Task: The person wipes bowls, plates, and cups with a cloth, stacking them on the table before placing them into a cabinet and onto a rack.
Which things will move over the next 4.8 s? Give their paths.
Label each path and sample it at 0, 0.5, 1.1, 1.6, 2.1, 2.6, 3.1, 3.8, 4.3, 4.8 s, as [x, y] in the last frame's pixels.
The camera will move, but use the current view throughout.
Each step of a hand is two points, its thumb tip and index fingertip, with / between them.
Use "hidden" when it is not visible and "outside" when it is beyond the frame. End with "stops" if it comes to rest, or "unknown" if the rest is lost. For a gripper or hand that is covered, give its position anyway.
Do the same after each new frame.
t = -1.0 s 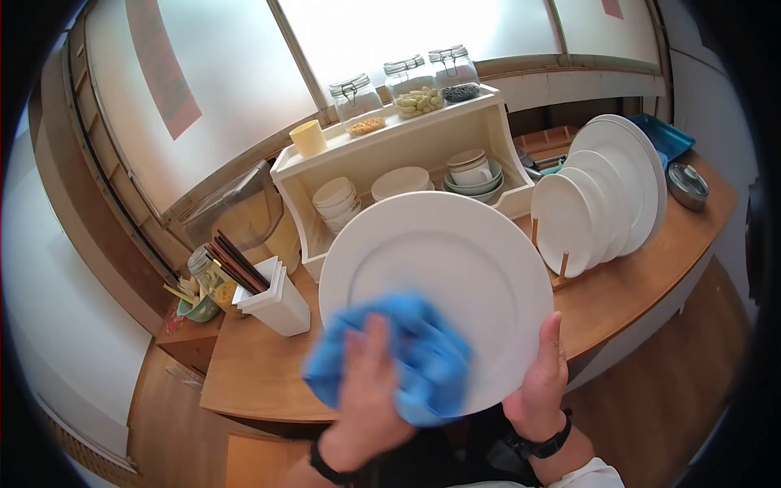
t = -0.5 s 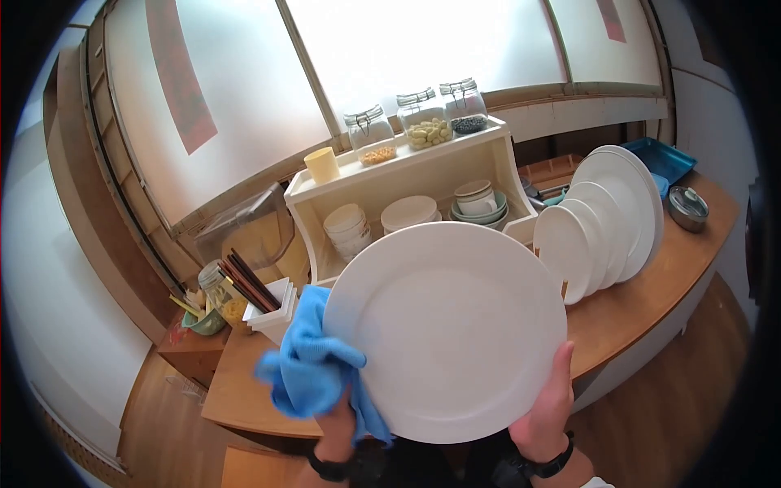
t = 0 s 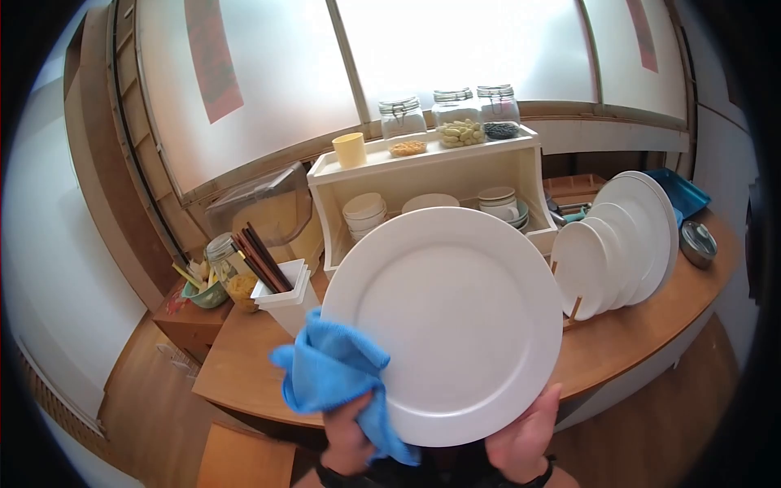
large white plate: [442, 326] [438, 350] [440, 339] [469, 319] [475, 326] [460, 323] [457, 325] [464, 345] [590, 255] [749, 223]
blue cloth: [337, 376] [314, 399] [326, 352] [436, 379] [381, 343] [367, 375] [375, 373] [356, 352] [457, 395] [436, 374]
left hand: [368, 393]/[357, 362] [354, 414]/[338, 389] [353, 385]/[340, 348] [426, 421]/[451, 385] [400, 375]/[373, 339] [379, 399]/[347, 374] [386, 403]/[367, 388] [356, 377]/[337, 375] [449, 417]/[449, 420] [426, 406]/[423, 396]
right hand: [566, 378]/[526, 346] [566, 339]/[534, 322] [565, 348]/[517, 329] [573, 334]/[540, 311] [585, 351]/[553, 323] [547, 399]/[514, 364] [560, 332]/[532, 316] [557, 337]/[535, 320] [677, 311]/[654, 285] unknown

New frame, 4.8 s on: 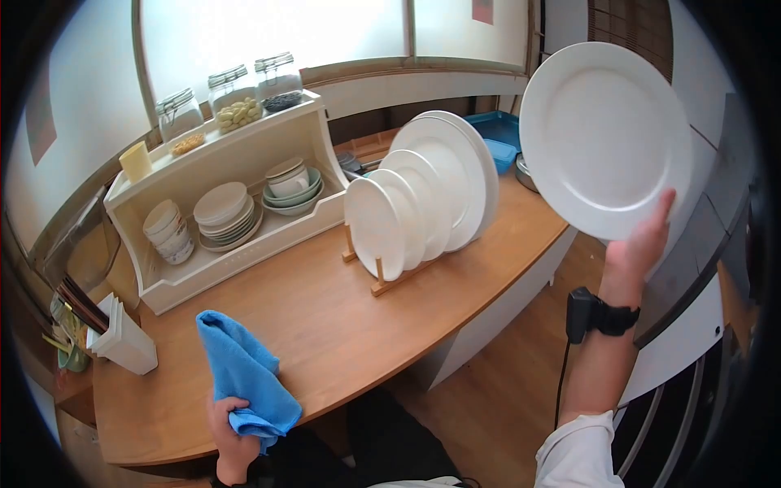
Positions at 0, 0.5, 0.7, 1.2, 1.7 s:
large white plate: [605, 140] [535, 151] [520, 153] [484, 157] [465, 168]
right hand: [671, 192]/[653, 178] [582, 151]/[566, 153] [561, 143]/[546, 144] [505, 130]/[497, 136] [479, 132]/[474, 139]

